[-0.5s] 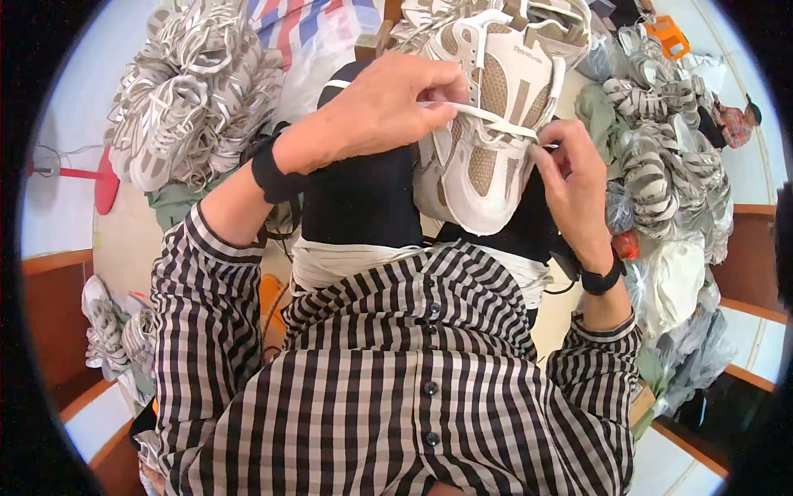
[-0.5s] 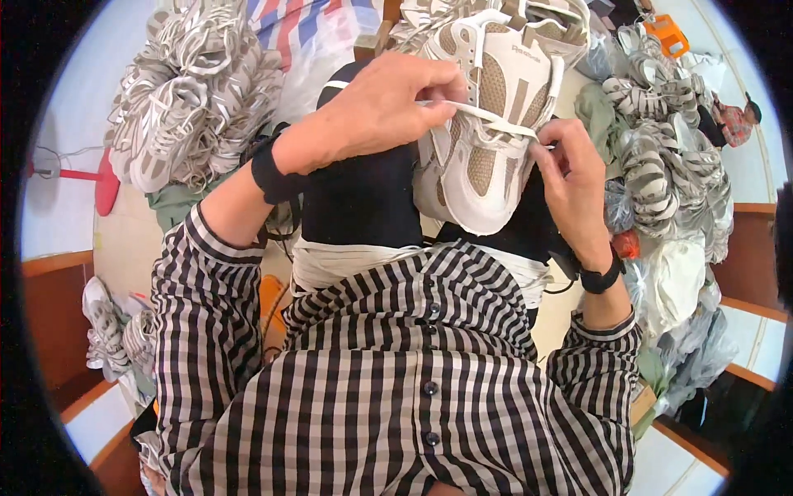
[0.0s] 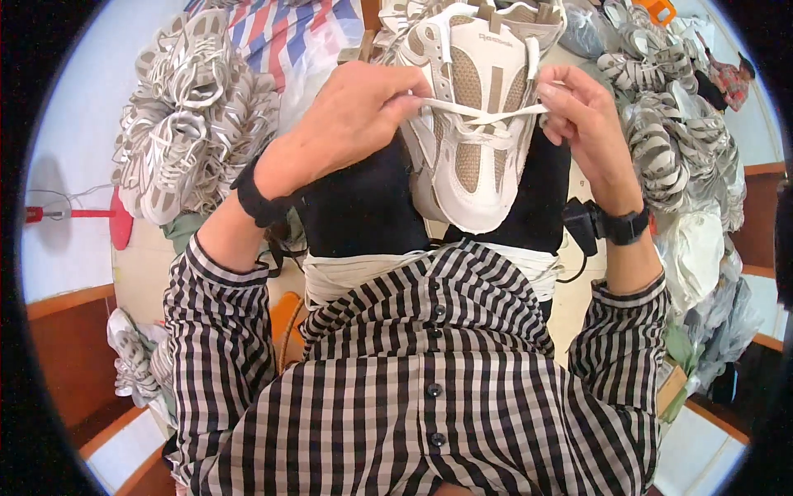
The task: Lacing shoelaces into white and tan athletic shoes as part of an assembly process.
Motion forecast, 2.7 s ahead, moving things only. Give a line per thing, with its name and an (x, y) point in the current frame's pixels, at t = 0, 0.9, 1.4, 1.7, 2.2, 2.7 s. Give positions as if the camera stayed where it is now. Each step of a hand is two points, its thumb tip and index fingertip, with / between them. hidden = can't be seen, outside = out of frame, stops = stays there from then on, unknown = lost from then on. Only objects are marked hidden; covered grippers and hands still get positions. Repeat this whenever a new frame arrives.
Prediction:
white shoelace: (483, 119) (483, 111) (476, 111) (473, 108) (493, 121) (502, 139)
left hand: (414, 100)/(415, 95) (393, 90)/(388, 87) (271, 77)/(274, 69) (136, 132)/(138, 130) (89, 234)/(88, 242) (81, 274)/(84, 272)
right hand: (545, 87)/(541, 84) (560, 104)/(560, 97) (644, 142)/(642, 132) (683, 203)/(686, 193) (722, 301)/(728, 293) (730, 325)/(737, 323)

